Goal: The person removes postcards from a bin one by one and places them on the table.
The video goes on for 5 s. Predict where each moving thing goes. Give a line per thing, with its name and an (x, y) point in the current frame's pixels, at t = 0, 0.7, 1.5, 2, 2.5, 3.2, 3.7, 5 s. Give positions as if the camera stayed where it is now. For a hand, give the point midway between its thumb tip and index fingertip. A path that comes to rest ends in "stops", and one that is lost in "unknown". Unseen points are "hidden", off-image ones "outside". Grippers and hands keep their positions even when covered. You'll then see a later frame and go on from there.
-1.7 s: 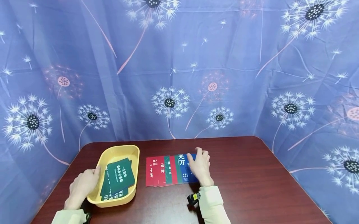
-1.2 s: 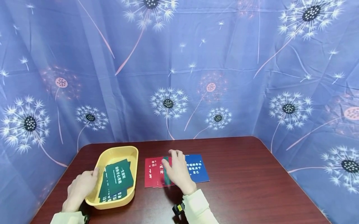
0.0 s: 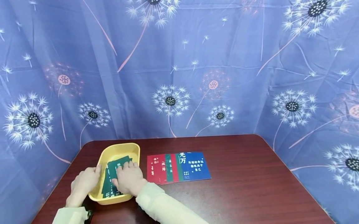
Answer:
green postcard with two lines of white text: (118, 170) (118, 170) (117, 173) (114, 174) (113, 162) (145, 152) (186, 152) (201, 164)
right hand: (117, 174) (117, 176) (122, 175) (122, 178) (120, 168) (151, 151) (191, 148) (208, 158)

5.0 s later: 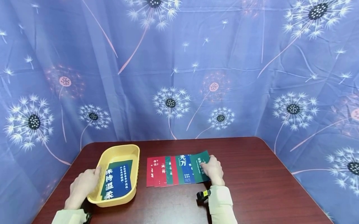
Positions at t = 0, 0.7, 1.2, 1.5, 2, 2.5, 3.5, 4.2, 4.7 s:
blue postcard with large white characters: (117, 182) (117, 182) (117, 182) (117, 182) (117, 182) (116, 182) (116, 182) (116, 181) (113, 171)
right hand: (208, 160) (208, 160) (204, 152) (186, 150) (149, 159) (119, 173) (119, 179) (119, 176) (120, 170)

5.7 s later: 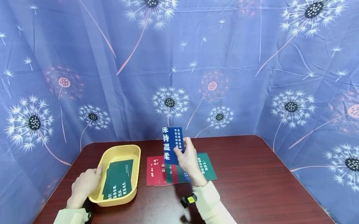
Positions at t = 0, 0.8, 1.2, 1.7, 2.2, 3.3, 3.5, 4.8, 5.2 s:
blue postcard with large white characters: (173, 146) (206, 161) (205, 164) (204, 166) (206, 167) stops
right hand: (178, 145) (215, 155) (213, 158) (214, 159) (214, 160) (168, 160) (153, 163) (118, 177) (118, 176)

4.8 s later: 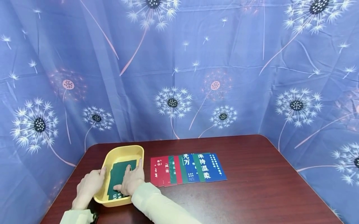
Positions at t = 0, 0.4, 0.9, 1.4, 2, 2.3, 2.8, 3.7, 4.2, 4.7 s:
green postcard with white text at one end: (120, 177) (120, 178) (119, 178) (117, 175) (132, 161) (155, 156) (195, 156) (214, 165) stops
right hand: (122, 178) (122, 177) (122, 175) (123, 171) (138, 159) (161, 154) (200, 148) (222, 157) (223, 159) (221, 160)

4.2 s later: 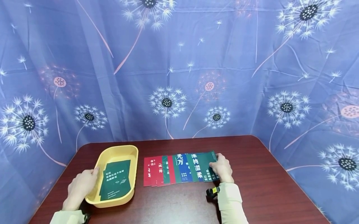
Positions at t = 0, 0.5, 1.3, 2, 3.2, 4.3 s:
green postcard with three lines of white text: (115, 180) (115, 180) (115, 180) (115, 180) (113, 178) (110, 172)
right hand: (216, 159) (214, 160) (186, 153) (147, 163) (114, 179) (118, 168)

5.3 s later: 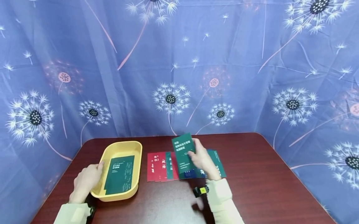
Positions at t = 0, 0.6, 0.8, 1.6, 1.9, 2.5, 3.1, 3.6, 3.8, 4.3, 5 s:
green postcard with three lines of white text: (185, 153) (215, 160) (214, 162) (216, 164) stops
right hand: (191, 145) (223, 153) (224, 155) (227, 157) (224, 152) (184, 151) (142, 158) (120, 174) stops

